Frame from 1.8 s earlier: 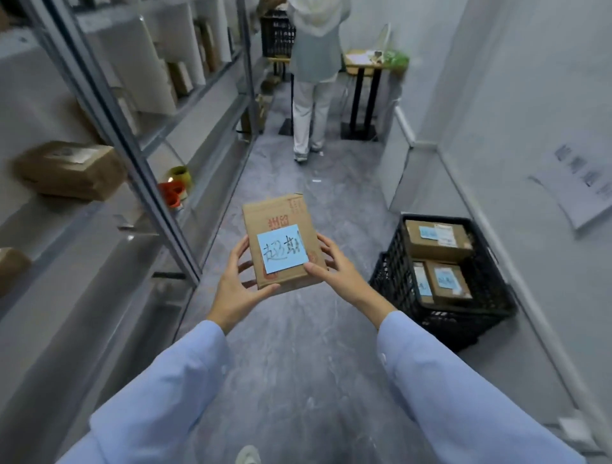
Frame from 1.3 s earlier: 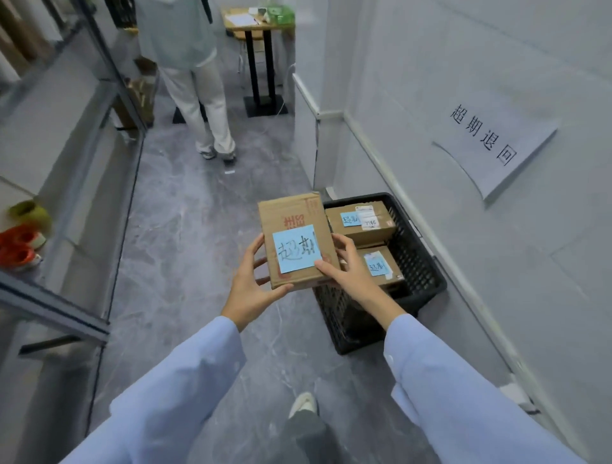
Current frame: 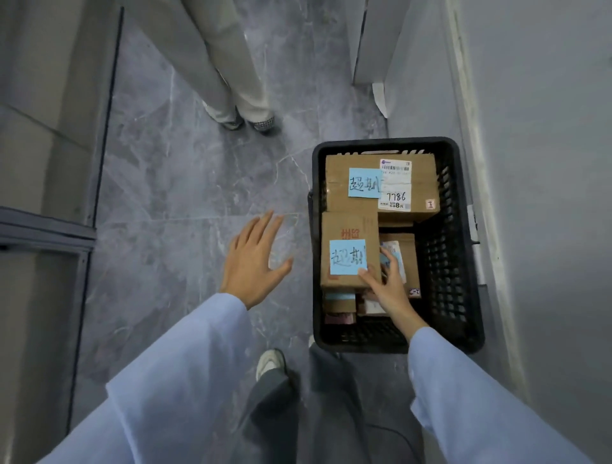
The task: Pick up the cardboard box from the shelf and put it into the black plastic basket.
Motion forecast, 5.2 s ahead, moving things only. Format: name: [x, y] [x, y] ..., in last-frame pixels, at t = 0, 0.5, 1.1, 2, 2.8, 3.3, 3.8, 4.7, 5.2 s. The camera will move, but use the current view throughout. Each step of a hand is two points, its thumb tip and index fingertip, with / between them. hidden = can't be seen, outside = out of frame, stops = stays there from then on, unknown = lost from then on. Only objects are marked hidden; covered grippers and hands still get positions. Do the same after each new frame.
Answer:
small cardboard box with blue note and red stamp: [350, 250] [347, 253] [311, 281] hidden hidden hidden hidden hidden hidden
left hand: [292, 256]/[278, 216] [273, 266]/[255, 227] [57, 393]/[9, 369] unknown
right hand: [359, 271]/[379, 249] [356, 265]/[375, 247] [143, 317]/[149, 279] unknown

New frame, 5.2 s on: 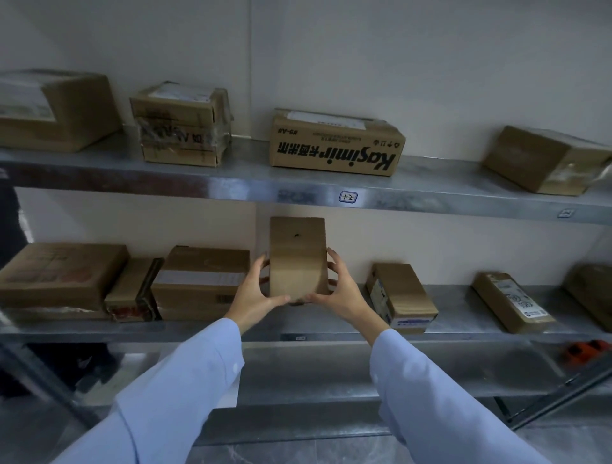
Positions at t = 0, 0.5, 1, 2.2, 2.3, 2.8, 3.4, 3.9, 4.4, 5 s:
small cardboard box with torn white label: [297, 258] [300, 253] [301, 261] [298, 279] [297, 284] [292, 292] [295, 302] stops
cardboard box with white tape strip and blue note: [201, 282] [201, 282] [201, 282] [201, 282] [201, 282] [201, 282] [201, 282] [207, 278] [206, 275] [208, 255]
left hand: [292, 296]/[268, 252] [291, 286]/[270, 251] [291, 281]/[270, 249] [287, 313]/[276, 278] [286, 318]/[275, 283] [283, 321]/[271, 289] [219, 289]/[198, 262] [177, 288]/[163, 254] [178, 289]/[163, 255] [167, 278]/[155, 242]
right hand: [305, 298]/[326, 250] [304, 286]/[325, 252] [302, 282]/[323, 249] [306, 316]/[321, 282] [305, 320]/[320, 288] [302, 324]/[318, 291] [259, 289]/[271, 258] [217, 292]/[240, 253] [215, 297]/[243, 249] [215, 275]/[251, 241]

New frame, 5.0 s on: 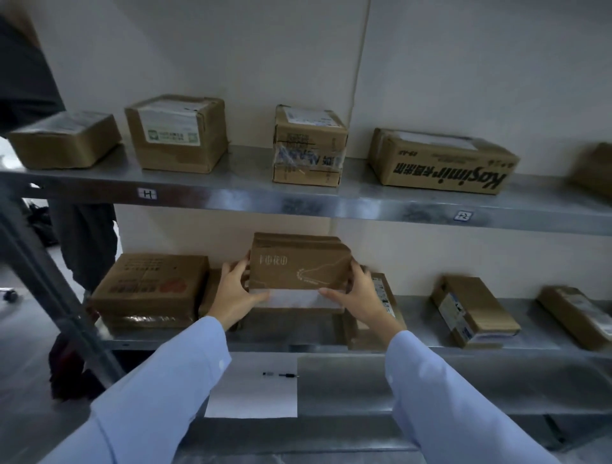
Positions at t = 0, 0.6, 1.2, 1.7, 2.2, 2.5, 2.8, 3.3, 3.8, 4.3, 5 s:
cardboard box with white tape strip and blue note: [299, 269] [303, 260] [302, 257] [313, 265] [310, 276] [304, 284] [301, 283] [296, 291] [292, 304] [333, 312] outside
left hand: [272, 292]/[256, 256] [274, 271]/[252, 243] [275, 286]/[249, 246] [272, 297]/[259, 258] [269, 318]/[245, 247] [264, 312]/[249, 254] [264, 314]/[254, 272] [267, 338]/[252, 286] [274, 358]/[255, 301] [304, 370]/[294, 309] outside
right hand: [318, 289]/[343, 255] [331, 272]/[346, 254] [331, 288]/[351, 252] [335, 292]/[355, 258] [341, 298]/[357, 260] [341, 296]/[357, 260] [334, 295]/[360, 250] [331, 309]/[347, 256] [326, 334]/[334, 287] [337, 374]/[376, 310] outside

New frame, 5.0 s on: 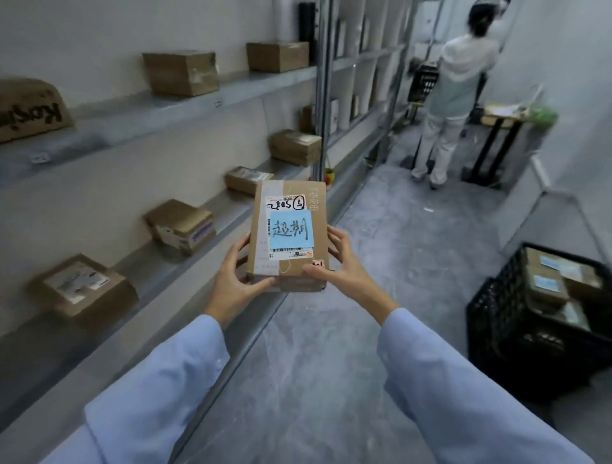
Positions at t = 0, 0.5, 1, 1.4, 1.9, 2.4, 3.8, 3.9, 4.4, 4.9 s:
cardboard box with white tape strip and blue note: [289, 234] [498, 227] [590, 230] [611, 220] outside [610, 284] hidden hidden hidden hidden
left hand: [280, 279]/[253, 232] [480, 261]/[462, 220] [567, 256]/[554, 220] [595, 235]/[583, 210] [597, 250]/[592, 233] [584, 255]/[569, 244] [470, 202]/[452, 185] [450, 201]/[430, 184] [325, 263]/[285, 245] [139, 339]/[49, 342]
right hand: [303, 268]/[324, 228] [512, 250]/[533, 221] [597, 245]/outside outside outside outside [484, 210]/[472, 193] [463, 206]/[450, 187] [348, 222]/[325, 194] [184, 275]/[153, 245]

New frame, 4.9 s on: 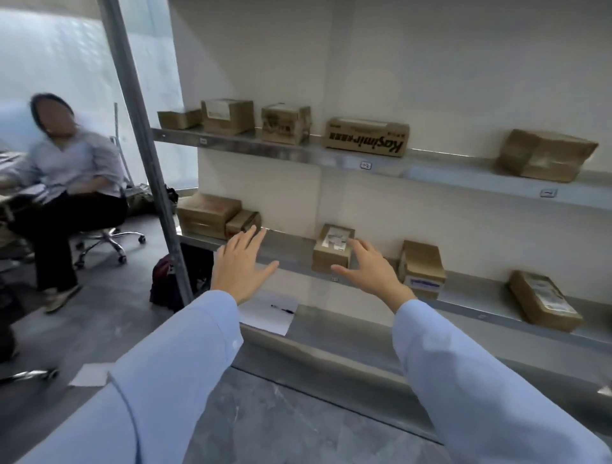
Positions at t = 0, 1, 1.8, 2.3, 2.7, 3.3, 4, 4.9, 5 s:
narrow cardboard box with dark tape: [243, 224] [243, 224] [245, 223] [249, 218] [255, 207] [260, 194] [259, 186] [264, 220] [264, 224]
left hand: [276, 258]/[262, 224] [236, 222]/[232, 208] [240, 233]/[235, 215] [244, 225]/[240, 212] [247, 214]/[245, 199] [250, 200]/[248, 186] [250, 196]/[247, 182] [256, 225]/[255, 214] [256, 229]/[256, 218]
right hand: [333, 265]/[346, 238] [251, 215]/[264, 205] [244, 234]/[258, 217] [245, 225]/[259, 213] [255, 214]/[268, 202] [252, 205]/[271, 189] [256, 198]/[273, 184] [260, 227]/[274, 217] [261, 231]/[275, 221]

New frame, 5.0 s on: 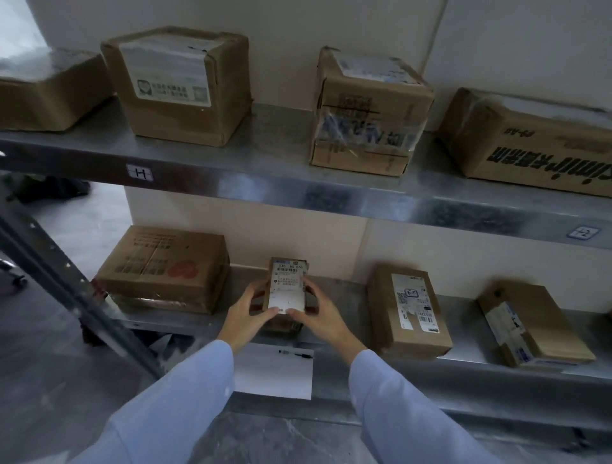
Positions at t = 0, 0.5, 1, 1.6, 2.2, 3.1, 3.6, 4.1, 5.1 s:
narrow cardboard box with dark tape: [286, 288] [287, 297] [286, 305] stops
wide cardboard box with red logo: [164, 269] [164, 269] [164, 269] [164, 269] [190, 270] [207, 246] [213, 241] [211, 235] [202, 237]
left hand: [279, 309]/[270, 283] [275, 312]/[264, 288] [187, 283]/[166, 253] [154, 293]/[142, 258] [155, 291]/[147, 253] [157, 258]/[147, 230] [159, 250]/[140, 212] [157, 251]/[139, 223] [155, 271]/[131, 225]
right hand: [288, 311]/[302, 279] [295, 314]/[302, 287] [247, 285]/[260, 250] [202, 291]/[223, 254] [214, 295]/[238, 256] [239, 270]/[277, 232] [247, 263]/[284, 233] [241, 260]/[278, 242] [231, 282]/[266, 245]

